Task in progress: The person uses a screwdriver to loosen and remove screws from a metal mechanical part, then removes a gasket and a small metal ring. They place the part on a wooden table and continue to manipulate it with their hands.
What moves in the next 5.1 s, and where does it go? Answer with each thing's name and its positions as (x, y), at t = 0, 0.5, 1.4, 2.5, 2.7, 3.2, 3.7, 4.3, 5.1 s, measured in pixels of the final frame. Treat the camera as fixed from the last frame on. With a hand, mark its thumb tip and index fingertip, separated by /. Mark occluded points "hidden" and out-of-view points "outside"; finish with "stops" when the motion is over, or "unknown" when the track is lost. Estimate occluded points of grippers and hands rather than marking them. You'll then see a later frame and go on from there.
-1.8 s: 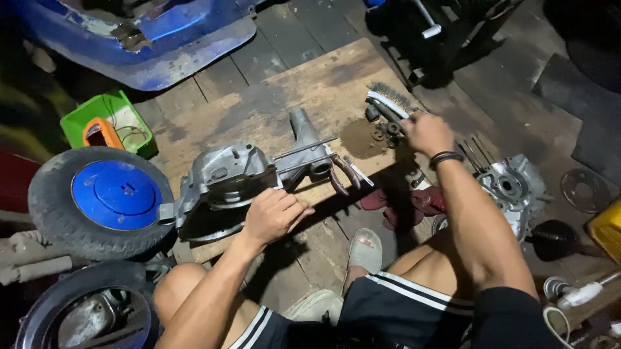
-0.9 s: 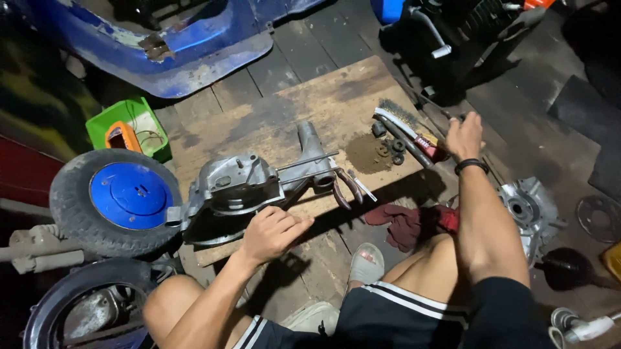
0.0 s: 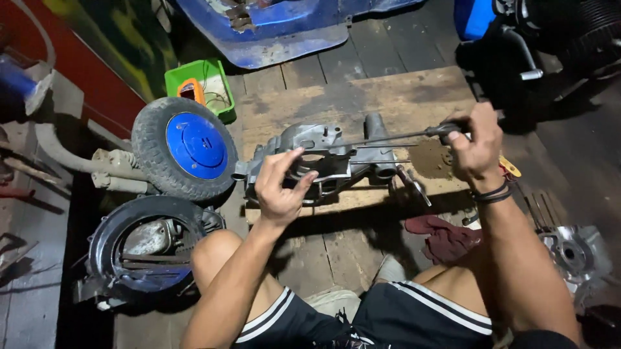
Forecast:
long screwdriver with dark handle: (400, 137) (371, 148) (380, 161) (365, 176) (368, 169) (386, 127) (376, 145) (389, 136) (386, 127)
left hand: (314, 170)/(301, 150) (298, 165)/(296, 160) (297, 170)/(298, 170) (305, 182)/(305, 179) (302, 178)/(303, 177) (308, 170)/(307, 166) (286, 164)/(285, 162) (273, 154)/(253, 121) (321, 162)/(296, 122)
right hand: (450, 133)/(450, 121) (416, 147)/(414, 134) (402, 163)/(411, 161) (381, 179)/(387, 175) (384, 167)/(384, 162) (388, 141)/(400, 115) (309, 154)/(302, 150) (343, 134)/(338, 140) (335, 132)/(328, 135)

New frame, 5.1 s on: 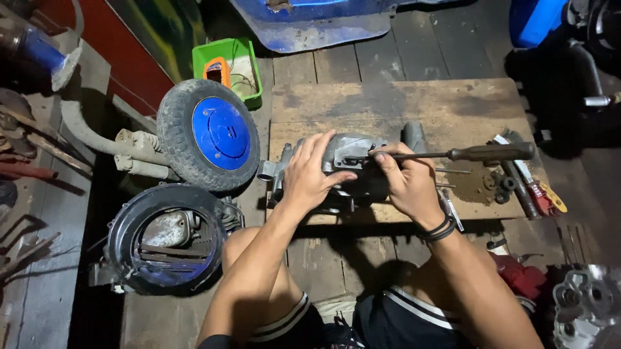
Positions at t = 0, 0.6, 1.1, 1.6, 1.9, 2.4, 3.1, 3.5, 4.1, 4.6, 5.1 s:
long screwdriver with dark handle: (439, 155) (430, 130) (435, 129) (430, 131) (433, 132) (429, 136) (435, 139) (433, 138) (436, 140) (432, 139) (406, 142)
right hand: (379, 151)/(371, 153) (367, 143)/(367, 148) (378, 142)/(379, 151) (371, 145)/(370, 151) (376, 145)/(371, 149) (373, 145)/(369, 151) (375, 145)/(373, 152) (374, 145)/(371, 152) (377, 145)/(373, 149) (373, 145)/(369, 152) (359, 155)/(357, 160)

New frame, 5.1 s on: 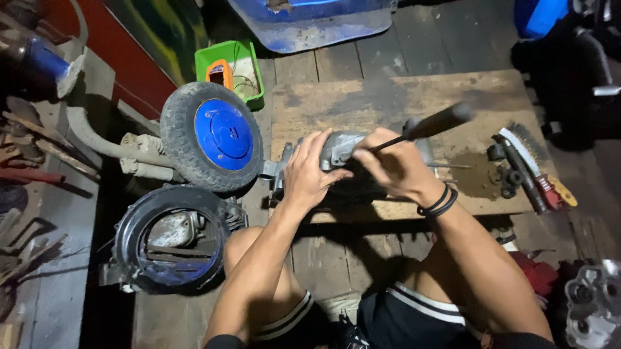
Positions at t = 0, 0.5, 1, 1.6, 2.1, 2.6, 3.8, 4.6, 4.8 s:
long screwdriver with dark handle: (403, 138) (426, 132) (415, 123) (424, 123) (415, 123) (421, 125) (426, 126) (413, 122) (416, 122)
right hand: (356, 152)/(353, 157) (368, 141)/(370, 151) (359, 141)/(358, 147) (367, 140)/(363, 146) (362, 142)/(359, 146) (365, 142)/(361, 147) (367, 142)/(364, 146) (362, 141)/(360, 146) (362, 143)/(364, 147)

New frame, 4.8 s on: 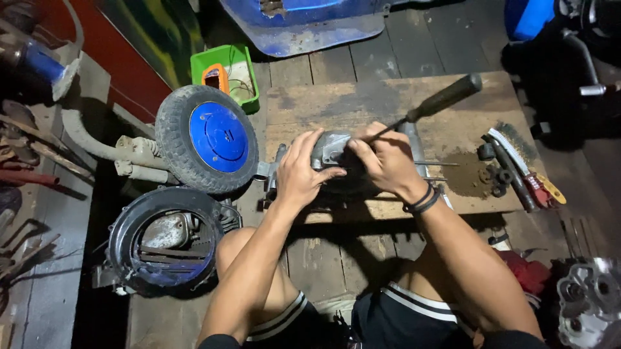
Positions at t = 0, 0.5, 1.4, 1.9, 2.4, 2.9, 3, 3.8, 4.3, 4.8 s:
long screwdriver with dark handle: (406, 119) (409, 123) (392, 132) (415, 122) (411, 125) (415, 128) (408, 126) (415, 134) (408, 133) (407, 131)

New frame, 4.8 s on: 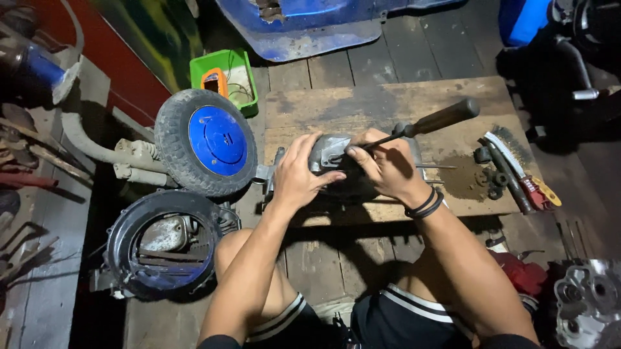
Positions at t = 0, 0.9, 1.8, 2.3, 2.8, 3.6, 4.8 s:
long screwdriver with dark handle: (404, 134) (461, 188) (462, 197) (451, 191) (445, 199) (443, 205) (438, 193)
grey metal crankcase half with long studs: (339, 168) (345, 177) (346, 185) (342, 174) stops
left hand: (345, 179)/(320, 132) (360, 206)/(333, 158) (364, 213)/(337, 166) (362, 198)/(333, 152) (358, 189)/(332, 143) stops
right hand: (352, 146)/(349, 147) (436, 150)/(431, 143) (447, 165)/(439, 140) (434, 159)/(444, 139) (413, 164)/(410, 146) (386, 185)/(387, 184) (379, 179)/(379, 177)

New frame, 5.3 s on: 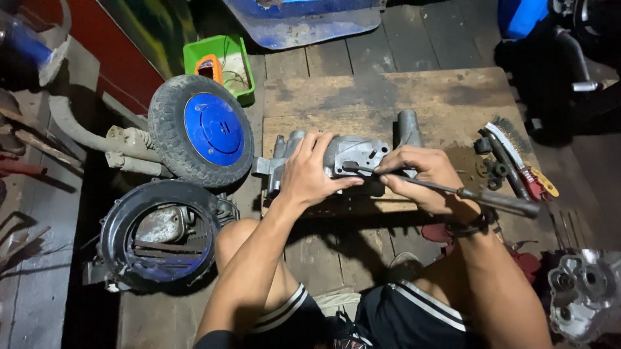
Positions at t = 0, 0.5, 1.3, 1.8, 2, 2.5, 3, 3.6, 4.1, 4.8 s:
long screwdriver with dark handle: (442, 188) (437, 187) (436, 187) (455, 173) (456, 176) (451, 182) (462, 184) (465, 185) (452, 179) (434, 146)
grey metal crankcase half with long studs: (343, 162) (345, 161) (344, 160) (344, 159) (344, 160) (346, 161) (344, 160) (346, 157) (338, 151) (329, 130)
left hand: (360, 183)/(335, 136) (360, 182)/(336, 136) (359, 181)/(335, 134) (354, 179)/(332, 127) (354, 177)/(331, 124) (336, 157)/(331, 124) (345, 169)/(325, 118) (332, 139)/(319, 107) (322, 118)/(312, 93) (305, 69)/(301, 65)
right hand: (381, 175)/(379, 174) (377, 178)/(373, 177) (376, 177)/(372, 176) (414, 143)/(413, 132) (417, 144)/(419, 132) (417, 144)/(420, 133) (437, 143)/(432, 133) (437, 146)/(441, 131) (436, 142)/(435, 123) (421, 108)/(418, 96)

